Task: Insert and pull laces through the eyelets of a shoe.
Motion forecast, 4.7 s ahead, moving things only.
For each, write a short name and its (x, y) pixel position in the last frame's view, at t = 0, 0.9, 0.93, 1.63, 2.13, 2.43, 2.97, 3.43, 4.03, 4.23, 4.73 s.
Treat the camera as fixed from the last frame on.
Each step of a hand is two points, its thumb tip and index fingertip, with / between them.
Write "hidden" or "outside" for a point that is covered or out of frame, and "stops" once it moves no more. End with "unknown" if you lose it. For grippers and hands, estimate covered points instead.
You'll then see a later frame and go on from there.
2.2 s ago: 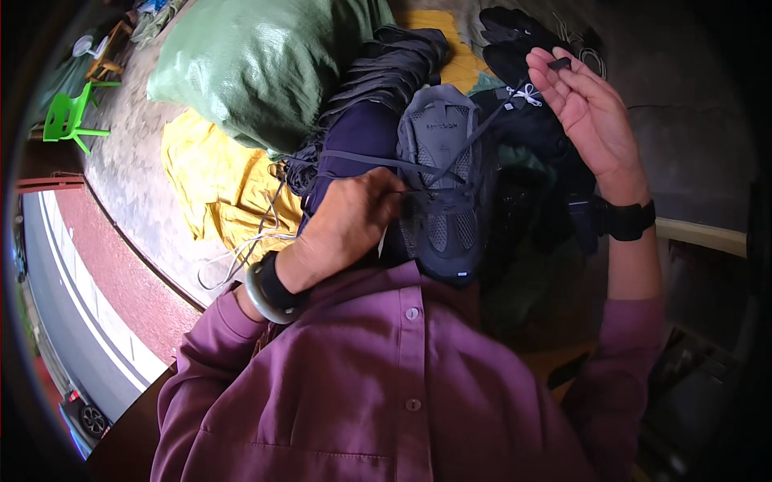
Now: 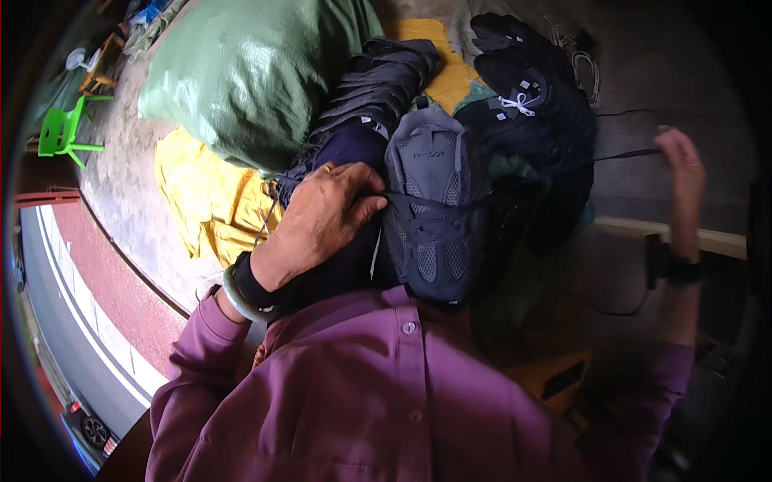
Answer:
dark grey sneaker: (432, 202) (430, 208) (431, 207) (435, 216) (437, 219) (436, 219) (428, 208) stops
dark grey shoelace: (464, 205) (443, 208) (443, 207) (468, 201) (459, 202) (460, 204) (426, 207) (390, 196) (432, 208) (433, 208) (444, 209)
left hand: (371, 205)/(367, 188) (366, 195)/(371, 185) (379, 194)/(384, 183) (443, 193)/(452, 185) (445, 202)/(452, 193) (447, 205)/(454, 195) (377, 166)/(383, 172) (186, 190)/(186, 189) (389, 198)/(381, 184) (391, 198)/(384, 187) (396, 197)/(385, 198)
right hand: (661, 130)/(657, 122) (477, 206)/(479, 205) (478, 206)/(479, 205) (480, 206)/(491, 207) (472, 205)/(478, 201) (466, 207)/(478, 216) (467, 202)/(467, 213) (470, 205)/(473, 212) (488, 219)/(486, 213) (486, 230)/(486, 218) (509, 200)/(501, 192)

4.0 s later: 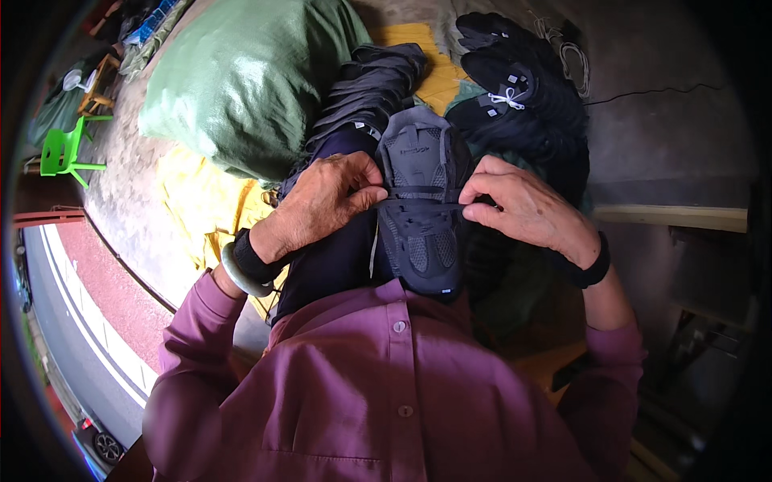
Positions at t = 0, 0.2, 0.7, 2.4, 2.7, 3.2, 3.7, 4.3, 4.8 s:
dark grey sneaker: (422, 202) (424, 202) (424, 203) (418, 199) (420, 199) (419, 199) (421, 197) (419, 200) (413, 236)
dark grey shoelace: (422, 201) (423, 201) (434, 201) (378, 190) (392, 190) (413, 190) (402, 188) (405, 198) (341, 218)
left hand: (381, 194)/(372, 182) (382, 194)/(376, 185) (387, 193)/(377, 195) (250, 162)/(250, 168) (335, 187)/(336, 158) (379, 194)/(386, 179) (344, 174)/(349, 168) (368, 211)/(364, 204) (331, 234)/(321, 235)
right hand: (478, 208)/(476, 203) (477, 219)/(476, 207) (496, 187)/(487, 180) (448, 194)/(437, 182) (454, 185)/(443, 179) (449, 190)/(448, 183) (445, 183)/(445, 178) (443, 172)/(432, 174) (353, 193)/(319, 172)

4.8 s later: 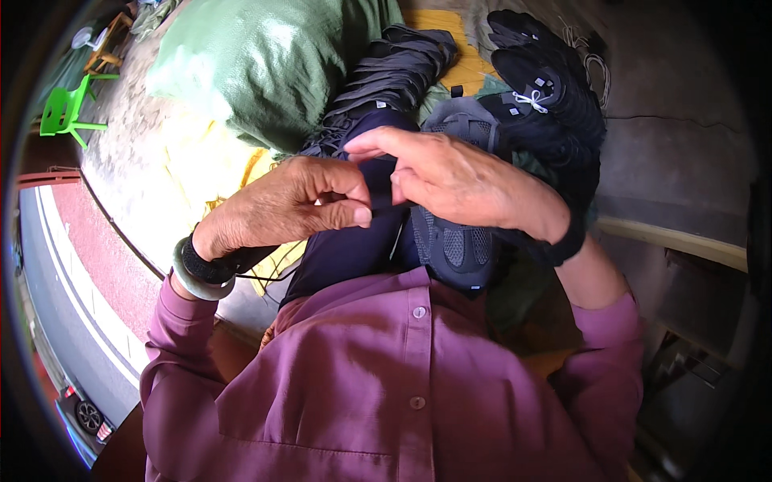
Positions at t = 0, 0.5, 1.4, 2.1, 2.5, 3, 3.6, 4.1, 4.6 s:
dark grey sneaker: (456, 231) (456, 231) (452, 193) (453, 196) (450, 198) (450, 195) (451, 200) (458, 194) (458, 194)
dark grey shoelace: (381, 202) (394, 178) (398, 194) (434, 187) (437, 187) (437, 184) (434, 185) (474, 178) (454, 177)
left hand: (371, 220)/(356, 218) (354, 239)/(344, 232) (325, 222)/(334, 201) (417, 198)/(412, 202) (423, 201)/(419, 204) (424, 199)/(421, 201) (428, 203)/(419, 200) (405, 181)/(407, 166) (406, 203)/(406, 189)
right hand: (398, 177)/(361, 150) (424, 164)/(420, 166) (469, 179)/(456, 176) (461, 191)/(464, 185) (458, 194)/(467, 195) (462, 195)/(462, 191) (452, 196)/(451, 190) (575, 143)/(571, 147) (522, 119)/(505, 104)

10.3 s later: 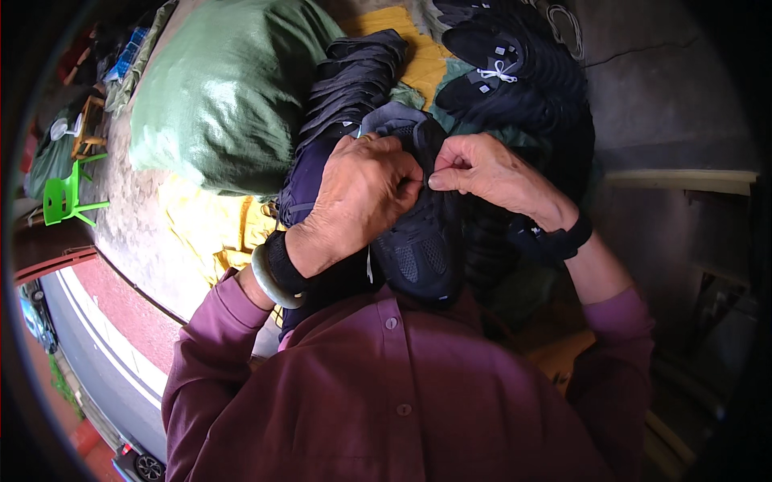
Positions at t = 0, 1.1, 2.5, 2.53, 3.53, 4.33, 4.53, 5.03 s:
dark grey sneaker: (420, 211) (407, 203) (406, 203) stops
dark grey shoelace: (426, 187) (393, 189) (377, 196) (376, 197) (366, 178) (347, 185) (351, 183) (359, 183)
left hand: (407, 187)/(411, 177) (321, 191)/(325, 176) (302, 211)/(300, 216) (293, 213)/(292, 218) (232, 132)/(245, 159) (231, 173)/(221, 189) (230, 179)/(227, 192) (219, 130)/(216, 161)
right hand: (434, 182)/(440, 177) (472, 188)/(465, 189) (448, 182)/(441, 167) (445, 185)/(439, 170) (428, 176)/(423, 169) (420, 148)/(403, 143) (383, 163)/(373, 158) (410, 155)/(406, 156)

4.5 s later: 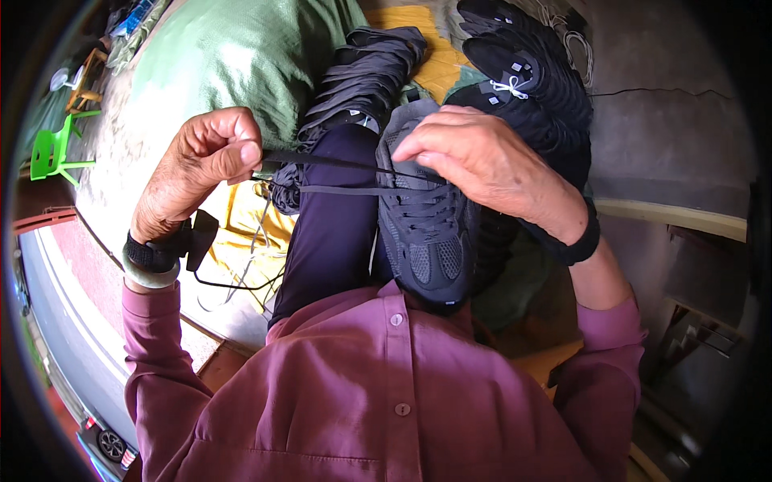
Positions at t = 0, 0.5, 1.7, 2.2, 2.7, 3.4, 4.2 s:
dark grey shoelace: (386, 175) (396, 177) (487, 178) (493, 188) (436, 193) (440, 185) (436, 196)
left hand: (255, 148)/(246, 163) (252, 92)/(240, 127) (378, 147)/(375, 160) (408, 183)/(403, 171) (414, 190)/(406, 174) (417, 192)/(408, 176) (420, 193)/(411, 177)
right hand: (420, 160)/(408, 153) (445, 157)/(438, 156) (736, 135)/(732, 157) (682, 158)/(672, 148) (454, 185)/(453, 176) (452, 187)/(451, 175) (451, 193)/(456, 190)

